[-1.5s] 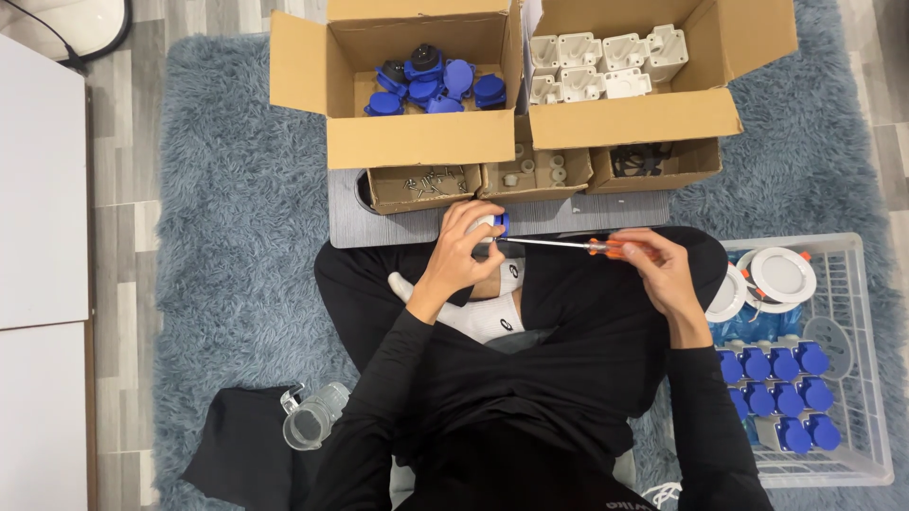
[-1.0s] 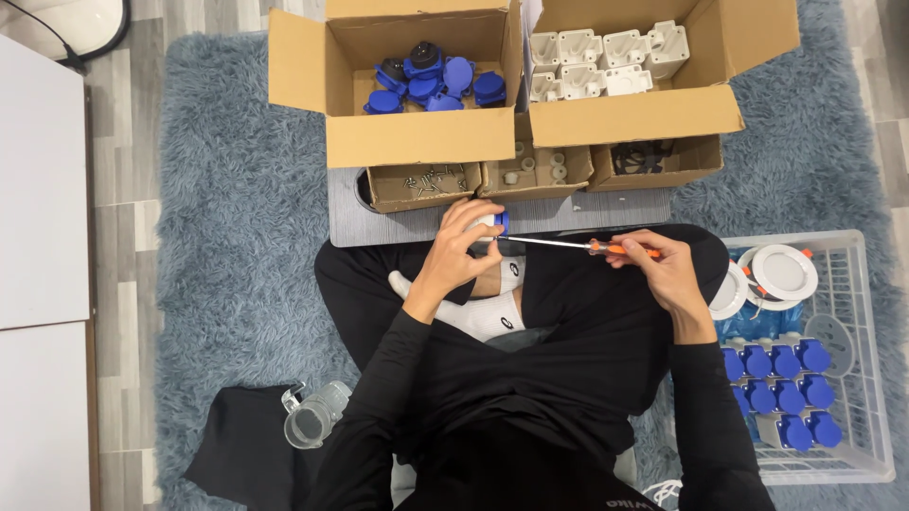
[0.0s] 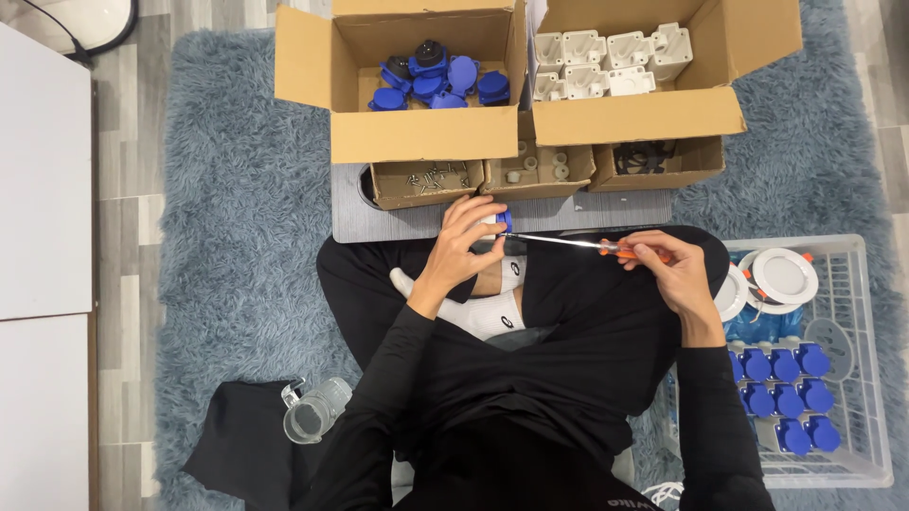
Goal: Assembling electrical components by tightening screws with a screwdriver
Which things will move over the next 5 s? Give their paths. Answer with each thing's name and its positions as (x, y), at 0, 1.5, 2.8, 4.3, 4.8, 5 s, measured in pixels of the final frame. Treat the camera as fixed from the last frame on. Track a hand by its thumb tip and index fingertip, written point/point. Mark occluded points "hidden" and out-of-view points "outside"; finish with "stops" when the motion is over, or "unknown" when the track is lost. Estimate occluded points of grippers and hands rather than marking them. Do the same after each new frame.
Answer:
left hand: (504, 235)/(505, 227) (500, 236)/(497, 210) (497, 244)/(501, 228) stops
right hand: (639, 245)/(631, 240) (648, 244)/(642, 228) (637, 245)/(626, 236) (624, 247)/(616, 241) (627, 234)/(612, 236) (619, 245)/(621, 234)

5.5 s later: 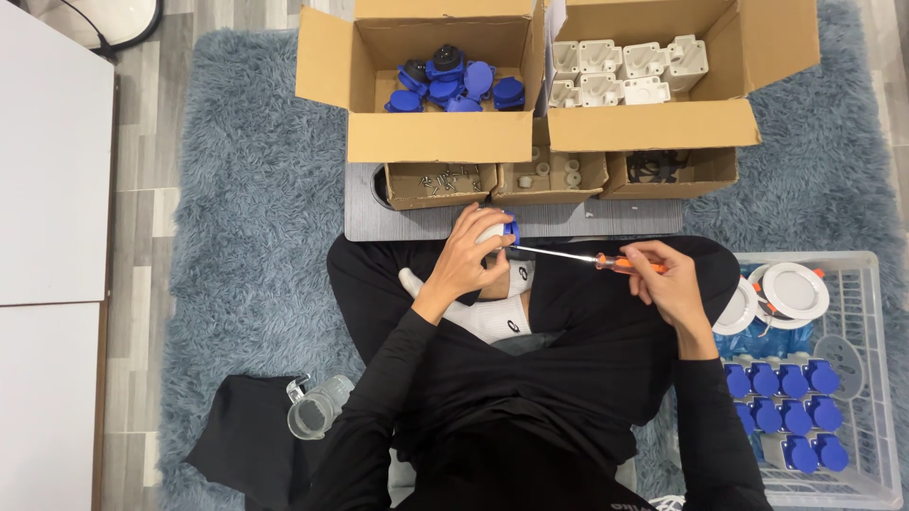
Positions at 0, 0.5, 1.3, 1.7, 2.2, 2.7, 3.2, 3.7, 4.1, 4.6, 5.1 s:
orange-handled screwdriver: (591, 258) (591, 257) (594, 255) (597, 257) (596, 284) (564, 326) (557, 320) stops
blue and black socket insert: (513, 231) (513, 233) (512, 231) (509, 225) (511, 227) (511, 227) (509, 223) (499, 227) (485, 225) (511, 266) (535, 285)
left hand: (506, 247)/(515, 239) (506, 248)/(514, 239) (511, 246)/(514, 241) (513, 243)/(518, 235) (463, 204)/(468, 203) (461, 198)/(458, 203) (498, 248)/(519, 222) (506, 251)/(515, 217) (497, 245)/(499, 218) (537, 294)/(524, 264) (553, 311)/(538, 282)
right hand: (632, 250)/(625, 248) (639, 245)/(621, 247) (639, 248)/(631, 247) (647, 251)/(636, 249) (631, 277)/(622, 274) (585, 320)/(580, 315) (585, 319)/(575, 300) (589, 304)/(582, 285) (582, 304)/(578, 285) (555, 267)/(554, 252) (554, 262)/(544, 261)

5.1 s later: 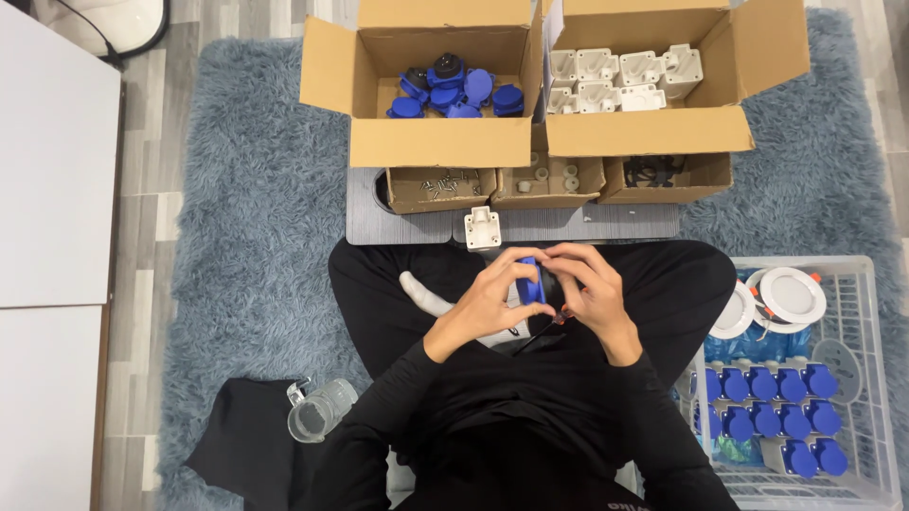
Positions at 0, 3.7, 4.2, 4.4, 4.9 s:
orange-handled screwdriver: (554, 324) (554, 324) (554, 324) (554, 298) (562, 304)
blue and black socket insert: (535, 284) (524, 286) (507, 279) (487, 283) (464, 294)
left hand: (553, 310)/(538, 281) (540, 310)/(524, 281) (514, 281)/(509, 267) (476, 268)/(490, 266) (436, 271)/(471, 273)
right hand: (554, 262)/(544, 262) (707, 449)/(714, 460) (611, 307)/(622, 306) (567, 299)/(565, 282) (568, 317)/(583, 309)

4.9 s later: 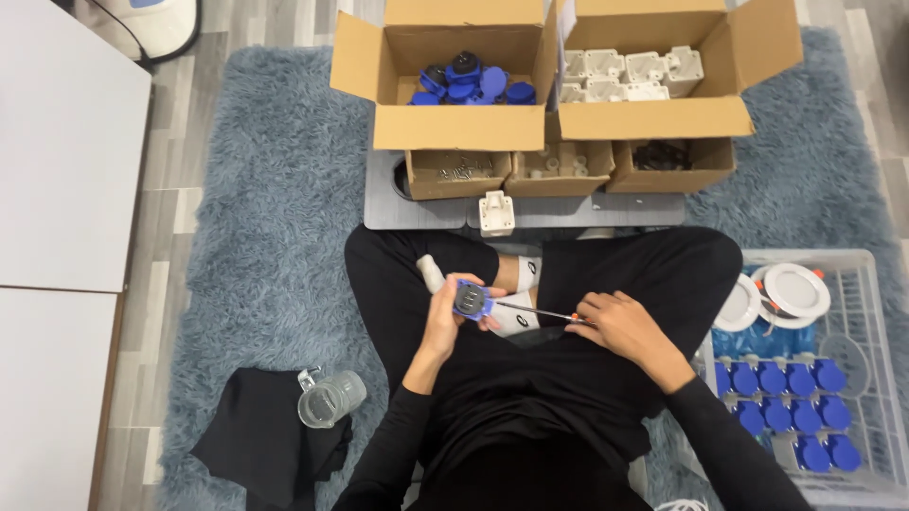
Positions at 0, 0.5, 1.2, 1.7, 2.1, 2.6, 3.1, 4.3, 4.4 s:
orange-handled screwdriver: (565, 317) (580, 347) (548, 379) (551, 386) (550, 386) (543, 380) (549, 373) (535, 376) (534, 375)
blue and black socket insert: (472, 299) (459, 315) (452, 346) (454, 355) (451, 365) stops
left hand: (445, 277)/(478, 282) (444, 304)/(458, 289) (465, 345)/(455, 329) (465, 347)/(460, 339) (469, 357)/(464, 350) (469, 352)/(465, 347) (476, 348)/(471, 346) (471, 342)/(466, 358) (469, 341)/(466, 357)
right hand: (572, 328)/(586, 321) (596, 371)/(589, 354) (569, 395)/(566, 376) (570, 399)/(569, 383) (568, 399)/(568, 380) (563, 394)/(563, 378) (569, 389)/(571, 372) (555, 397)/(551, 376) (552, 391)/(550, 372)

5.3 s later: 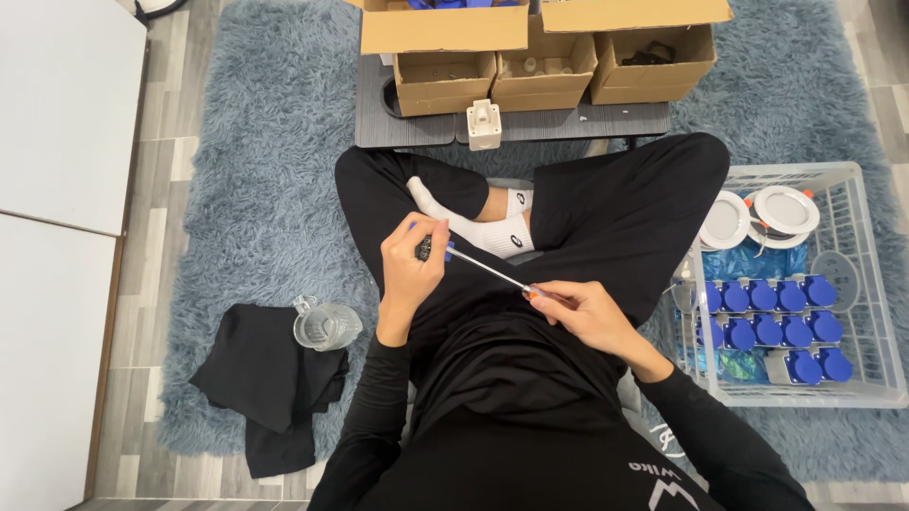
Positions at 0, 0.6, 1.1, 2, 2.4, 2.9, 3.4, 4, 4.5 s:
orange-handled screwdriver: (516, 282) (515, 282) (516, 277) (510, 281) (512, 278) (509, 279) (511, 276) (503, 276) (502, 268)
blue and black socket insert: (432, 247) (429, 242) (434, 242) (428, 242) (431, 240) (425, 237) (430, 235) (428, 227) (424, 228)
left hand: (446, 220)/(447, 242) (437, 217)/(441, 234) (445, 217)/(449, 236) (439, 214)/(443, 238) (439, 212)/(443, 236) (437, 210)/(436, 226) (445, 208)/(442, 226) (437, 199)/(439, 226) (434, 200)/(435, 224)
right hand: (537, 297)/(526, 288) (537, 303)/(534, 285) (535, 297)/(534, 280) (530, 297)/(520, 283) (532, 298)/(525, 279) (533, 299)/(530, 283) (532, 296)/(532, 275) (523, 296)/(514, 287) (520, 288)/(519, 271)

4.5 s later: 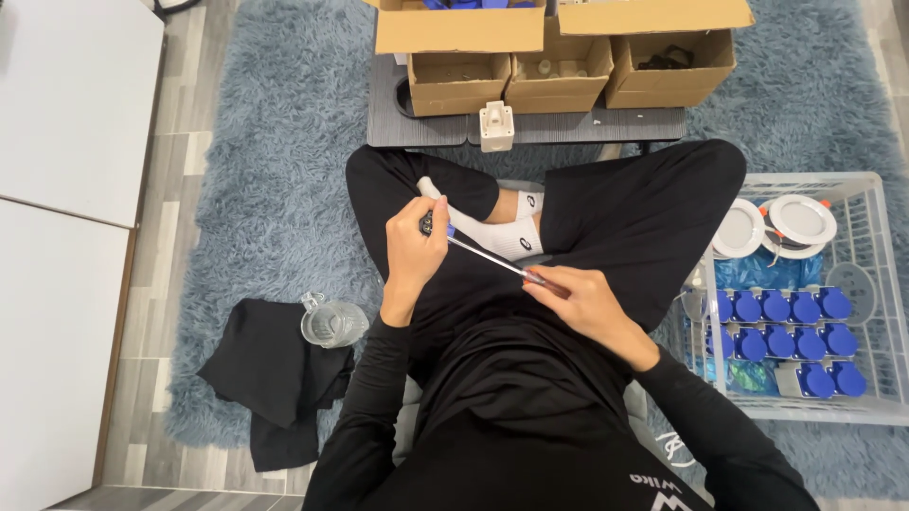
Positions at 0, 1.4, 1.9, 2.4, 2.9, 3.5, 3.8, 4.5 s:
orange-handled screwdriver: (511, 267) (509, 306) (501, 309) stops
blue and black socket insert: (433, 224) (461, 246) (484, 255) (491, 257) (503, 264) (500, 264) (506, 268) (507, 257)
left hand: (444, 197)/(445, 221) (432, 218)/(482, 258) (455, 230)/(511, 244) (458, 231)/(518, 239) (474, 233)/(534, 252) (472, 227)/(527, 256) (481, 240)/(536, 260) (481, 227)/(532, 243)
right hand: (529, 287)/(528, 270) (502, 286)/(505, 236) (524, 232)/(503, 237) (545, 226)/(521, 237) (556, 223)/(561, 262) (543, 242)/(557, 264) (544, 233)/(563, 273) (534, 242)/(556, 278)

